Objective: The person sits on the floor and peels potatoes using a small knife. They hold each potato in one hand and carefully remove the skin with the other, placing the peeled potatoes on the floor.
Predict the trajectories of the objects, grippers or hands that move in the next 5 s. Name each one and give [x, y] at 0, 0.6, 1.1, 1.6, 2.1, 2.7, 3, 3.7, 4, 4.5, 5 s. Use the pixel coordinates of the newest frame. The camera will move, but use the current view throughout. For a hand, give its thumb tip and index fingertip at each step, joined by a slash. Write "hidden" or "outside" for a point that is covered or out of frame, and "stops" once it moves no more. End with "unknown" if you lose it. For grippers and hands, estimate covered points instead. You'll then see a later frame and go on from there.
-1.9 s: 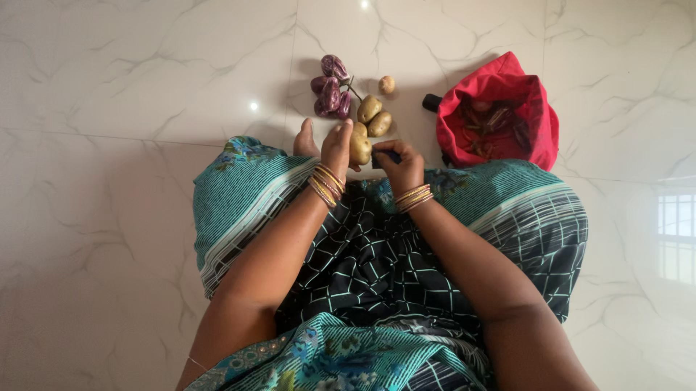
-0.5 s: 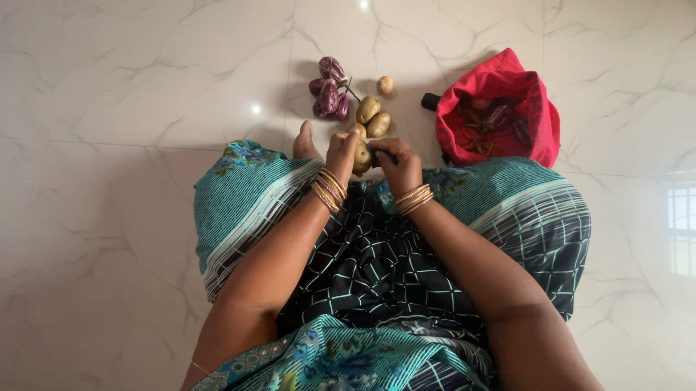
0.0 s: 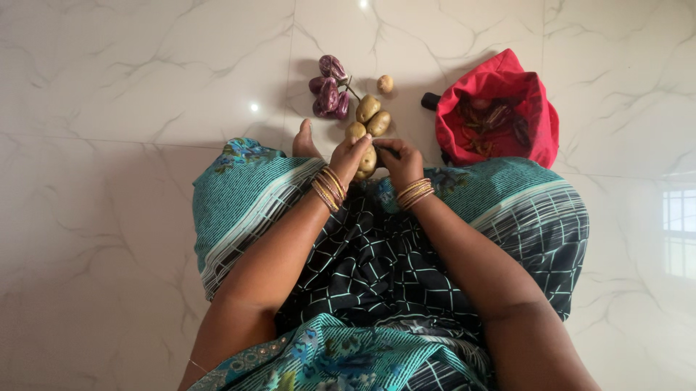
left hand: [368, 135]/[369, 147] [364, 133]/[368, 150] [363, 128]/[369, 140] [358, 128]/[362, 132] [362, 127]/[364, 151] [361, 126]/[364, 142] [379, 139]/[376, 148] [386, 147]/[382, 150] [373, 136]/[369, 139] [373, 141]/[371, 142] [372, 144]/[370, 149]
right hand: [378, 150]/[372, 142] [379, 147]/[376, 140] [377, 155]/[374, 146] [372, 158]/[368, 147] [381, 151]/[378, 142] [382, 151]/[378, 145] [386, 146]/[381, 141] [390, 143]/[383, 138] [387, 150]/[381, 145] [389, 151]/[385, 148] [383, 153]/[380, 149]

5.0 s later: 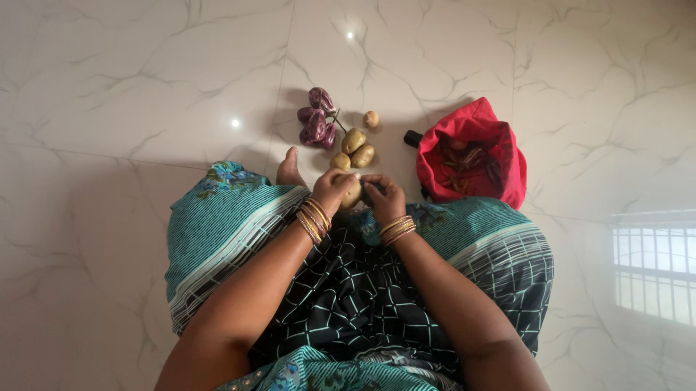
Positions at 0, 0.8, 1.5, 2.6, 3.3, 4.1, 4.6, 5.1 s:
large yellow-brown potato: [349, 191] [347, 192] [350, 194] [345, 181] [353, 180] [359, 188] [359, 185] [353, 176]
small dark blue peeling tool: [368, 192] [366, 192] [370, 186] [366, 187] [373, 181] [375, 182] [368, 174] [369, 176]
left hand: [357, 176]/[354, 179] [355, 175]/[349, 179] [356, 175]/[349, 179] [337, 159]/[340, 161] [352, 163]/[356, 162] [362, 168]/[362, 170] [355, 167]/[358, 164] [351, 158]/[356, 158]
right hand: [366, 184]/[364, 180] [366, 185]/[363, 176] [364, 184]/[365, 170] [358, 186]/[355, 178] [368, 177]/[366, 170] [369, 180]/[368, 170] [377, 177]/[367, 159] [371, 177]/[368, 161]

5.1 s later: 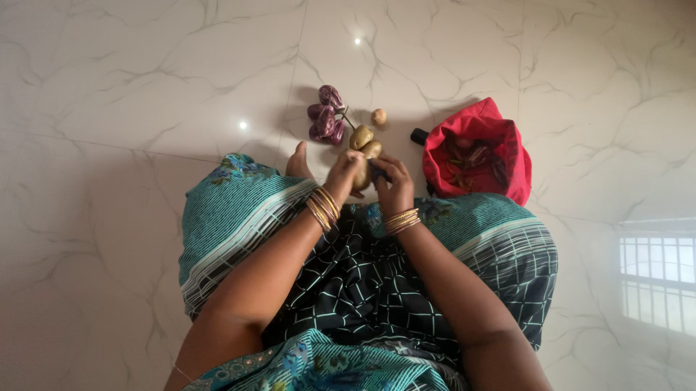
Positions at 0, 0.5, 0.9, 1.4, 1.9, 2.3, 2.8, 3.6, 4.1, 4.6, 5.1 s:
left hand: [359, 157]/[364, 158] [353, 152]/[358, 152] [352, 150]/[355, 148] [363, 154]/[363, 157] [373, 163]/[369, 165] [361, 154]/[361, 156] [348, 147]/[350, 148] [359, 153]/[361, 153] [356, 154]/[356, 151] [354, 149]/[352, 148] [362, 152]/[356, 149]
right hand: [379, 175]/[376, 159] [378, 179]/[373, 162] [376, 180]/[370, 165] [377, 179]/[372, 164] [381, 177]/[377, 164] [379, 178]/[376, 162] [372, 184]/[366, 170] [385, 175]/[382, 163] [381, 179]/[378, 166] [378, 179]/[377, 169] [375, 184]/[372, 173]

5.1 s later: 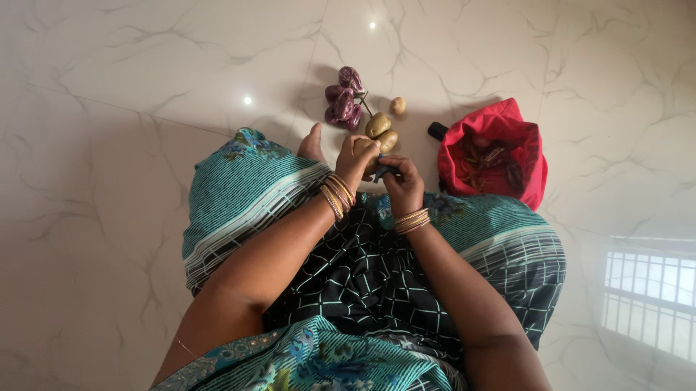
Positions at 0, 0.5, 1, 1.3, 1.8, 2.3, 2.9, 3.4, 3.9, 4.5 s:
large yellow-brown potato: [368, 159] [377, 163] [382, 165] [375, 158] stops
small dark blue peeling tool: [384, 171] [393, 167] [399, 169] [390, 167] [389, 166] [394, 169] [390, 166] stops
left hand: [377, 141]/[370, 136] [384, 147]/[377, 147] [391, 155]/[384, 153] [389, 148]/[381, 146] [386, 149]/[374, 141] [394, 154]/[375, 139] [385, 152]/[375, 157] [381, 149]/[372, 150] [386, 152]/[377, 151] [381, 154]/[372, 147]
right hand: [386, 175]/[384, 163] [391, 167]/[393, 156] [394, 165]/[395, 154] [396, 170]/[396, 158] [389, 172]/[391, 159] [391, 169]/[392, 158] [390, 169]/[390, 158] [383, 173]/[382, 161] stops

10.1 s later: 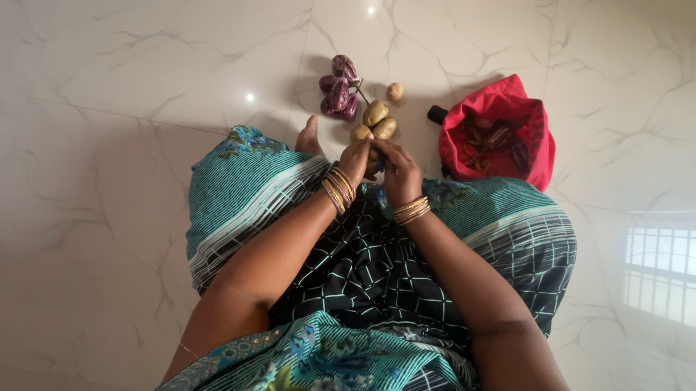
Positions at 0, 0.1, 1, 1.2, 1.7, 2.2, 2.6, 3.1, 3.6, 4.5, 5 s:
left hand: [368, 137]/[375, 146] [369, 136]/[376, 145] [364, 135]/[370, 140] [359, 128]/[370, 138] [359, 128]/[369, 135] [359, 129]/[370, 139] [357, 132]/[370, 147] [356, 130]/[365, 136] [357, 133]/[367, 139] [342, 122]/[360, 129] [353, 131]/[360, 143]
right hand: [391, 161]/[381, 144] [390, 162]/[380, 145] [390, 162]/[384, 143] [383, 169]/[371, 152] [389, 167]/[381, 146] [390, 164]/[384, 142] [390, 158]/[379, 144] [381, 171]/[369, 155] stops

